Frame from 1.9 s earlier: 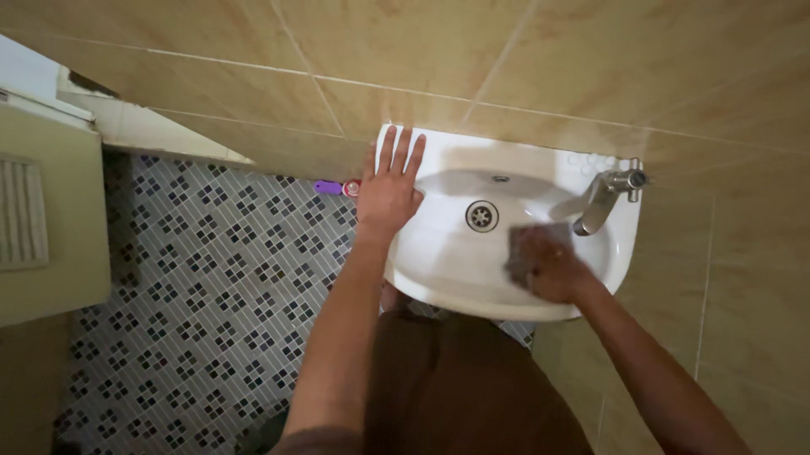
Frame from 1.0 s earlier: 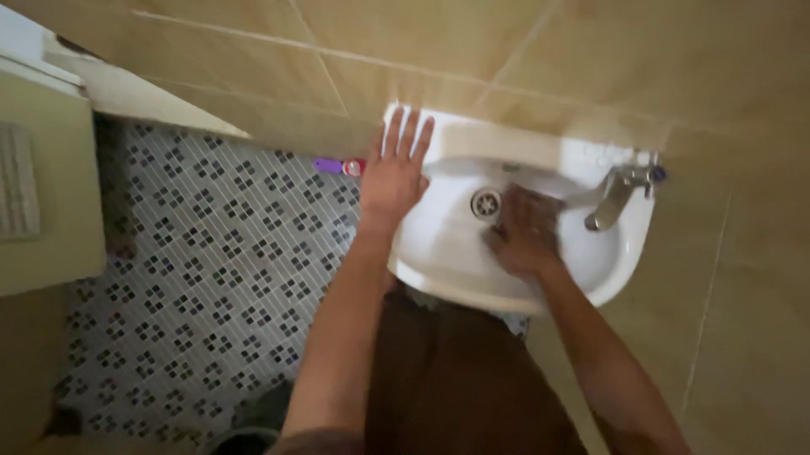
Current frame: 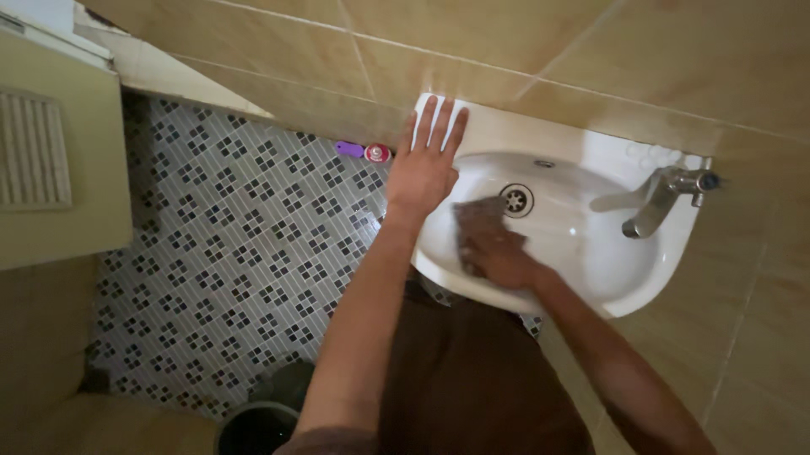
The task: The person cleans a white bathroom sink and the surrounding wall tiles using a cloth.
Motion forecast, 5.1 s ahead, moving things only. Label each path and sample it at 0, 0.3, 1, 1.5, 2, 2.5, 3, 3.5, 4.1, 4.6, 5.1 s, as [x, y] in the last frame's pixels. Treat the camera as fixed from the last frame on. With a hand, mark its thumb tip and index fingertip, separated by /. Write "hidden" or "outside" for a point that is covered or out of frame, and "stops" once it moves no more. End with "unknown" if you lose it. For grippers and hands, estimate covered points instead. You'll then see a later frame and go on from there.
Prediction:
grey-brown checked cloth: [482, 230] [499, 249] [492, 253] [490, 254] [511, 253] [554, 243] [507, 254] [480, 253] [505, 241] [500, 239] [529, 242]
right hand: [462, 246]/[464, 210] [488, 279]/[480, 243] [495, 276]/[487, 259] [508, 275]/[506, 250] [502, 253]/[509, 248] [534, 260]/[526, 247] [515, 249]/[499, 257] [506, 257]/[490, 266] [511, 260]/[502, 254] [515, 257]/[508, 250] [526, 250]/[529, 235]

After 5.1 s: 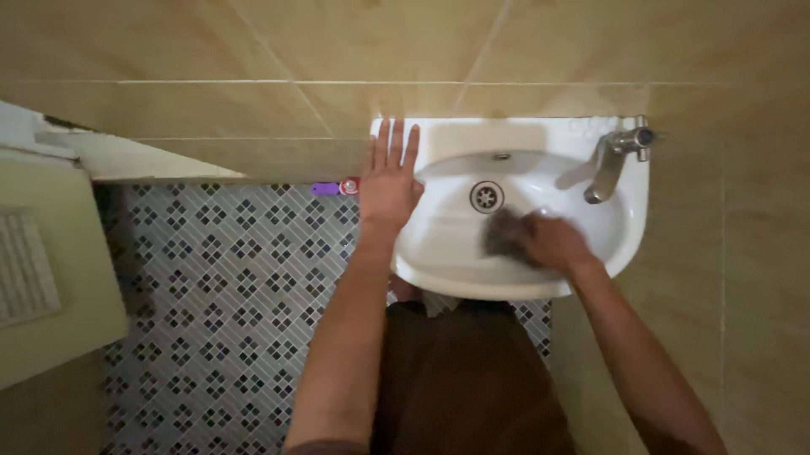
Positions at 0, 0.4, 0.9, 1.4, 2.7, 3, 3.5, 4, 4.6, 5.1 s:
grey-brown checked cloth: [510, 236] [454, 264] [489, 249] [545, 230] [492, 280] [432, 247] [483, 260] [531, 269] [497, 276] [506, 275]
left hand: [414, 181]/[414, 127] [415, 177]/[417, 123] [415, 181]/[418, 124] [416, 183]/[417, 127] [534, 270]/[513, 244] [476, 269]/[448, 244] [523, 270]/[513, 263] [584, 283]/[569, 267] [552, 292]/[525, 274] [556, 303]/[537, 274]
right hand: [508, 245]/[509, 230] [463, 274]/[458, 263] [472, 272]/[478, 266] [530, 263]/[513, 223] [518, 309]/[506, 285] [603, 227]/[610, 191] [574, 227]/[584, 190] [575, 221]/[581, 197] [576, 223]/[578, 202] [575, 221]/[577, 203]

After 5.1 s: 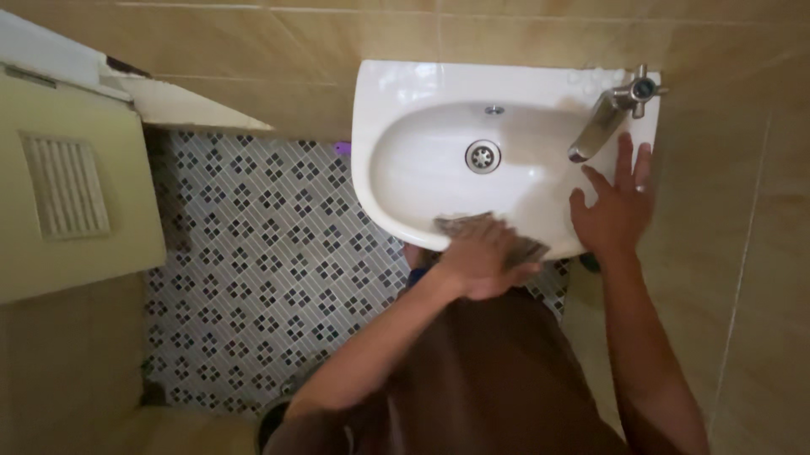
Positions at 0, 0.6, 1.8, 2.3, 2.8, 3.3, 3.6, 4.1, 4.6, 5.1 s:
grey-brown checked cloth: [489, 238] [449, 237] [453, 235] [467, 238] [494, 237] [446, 222] [444, 226] [428, 209] [425, 199] [475, 207]
left hand: [533, 269]/[525, 241] [474, 269]/[483, 238] [470, 269]/[473, 239] [493, 274]/[496, 242] [526, 268]/[519, 238] [491, 244]/[484, 227] [481, 244]/[453, 216] [474, 210]/[436, 188] [488, 219]/[465, 220] [505, 231]/[495, 226]

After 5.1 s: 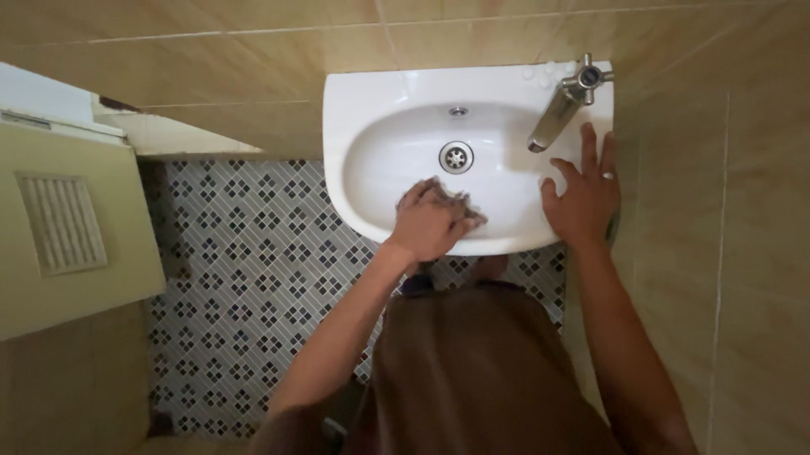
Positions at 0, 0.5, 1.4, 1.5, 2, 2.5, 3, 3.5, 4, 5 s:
grey-brown checked cloth: [443, 206] [459, 202] [472, 215] [466, 217] [459, 221] [472, 221] [484, 226] [533, 181] [516, 219] [475, 221]
left hand: [473, 226]/[466, 222] [449, 215]/[448, 203] [433, 199]/[426, 159] [430, 202]/[439, 172] [417, 227]/[433, 215] [415, 229]/[419, 230] [380, 168]/[361, 123] stops
right hand: [549, 182]/[553, 166] [537, 188]/[541, 168] [503, 186]/[488, 184] [497, 194]/[485, 189] [482, 227]/[466, 230] [439, 228]/[439, 211] [437, 233]/[439, 213] [503, 201]/[510, 174] [505, 238]/[490, 218] [463, 255]/[459, 215]

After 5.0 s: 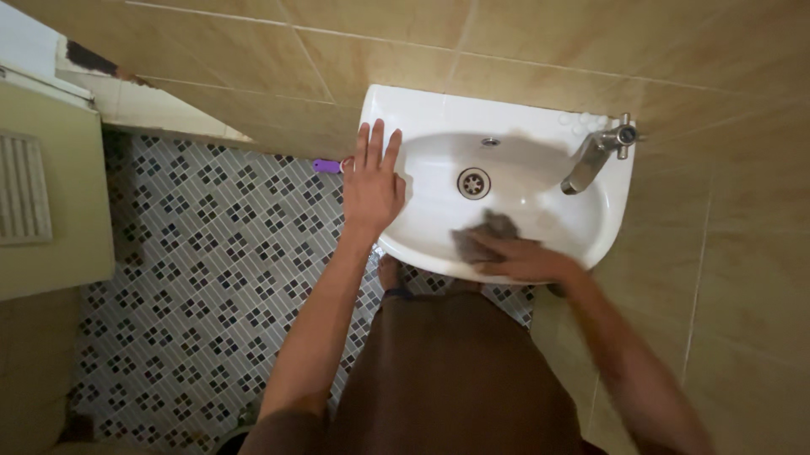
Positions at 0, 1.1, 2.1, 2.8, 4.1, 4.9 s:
grey-brown checked cloth: [487, 241] [551, 253] [472, 252] [521, 248] [488, 233] [431, 228]
left hand: [395, 178]/[395, 132] [393, 175]/[396, 131] [395, 176]/[395, 132] [392, 175]/[393, 132] [390, 171]/[387, 130] [375, 177]/[388, 127]
right hand: [477, 275]/[468, 233] [521, 293]/[505, 245] [456, 323]/[439, 245] [482, 297]/[477, 249] [453, 280]/[444, 238] [413, 270]/[402, 221]

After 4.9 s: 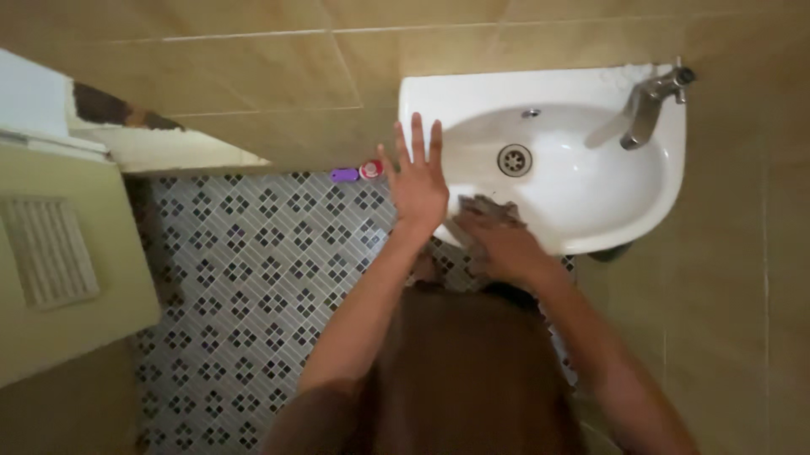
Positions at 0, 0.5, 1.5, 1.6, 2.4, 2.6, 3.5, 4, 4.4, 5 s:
grey-brown checked cloth: [489, 219] [478, 216] [519, 218] [487, 216] [576, 221] [585, 196] [573, 229] [657, 141] [653, 137] [670, 111]
right hand: [477, 264]/[458, 217] [452, 274]/[445, 207] [505, 287]/[494, 236] [476, 292]/[458, 222] [571, 293]/[538, 236] [568, 279]/[546, 217] [570, 258]/[545, 222] [646, 166]/[676, 122] [636, 157]/[679, 93] [634, 145]/[678, 77]

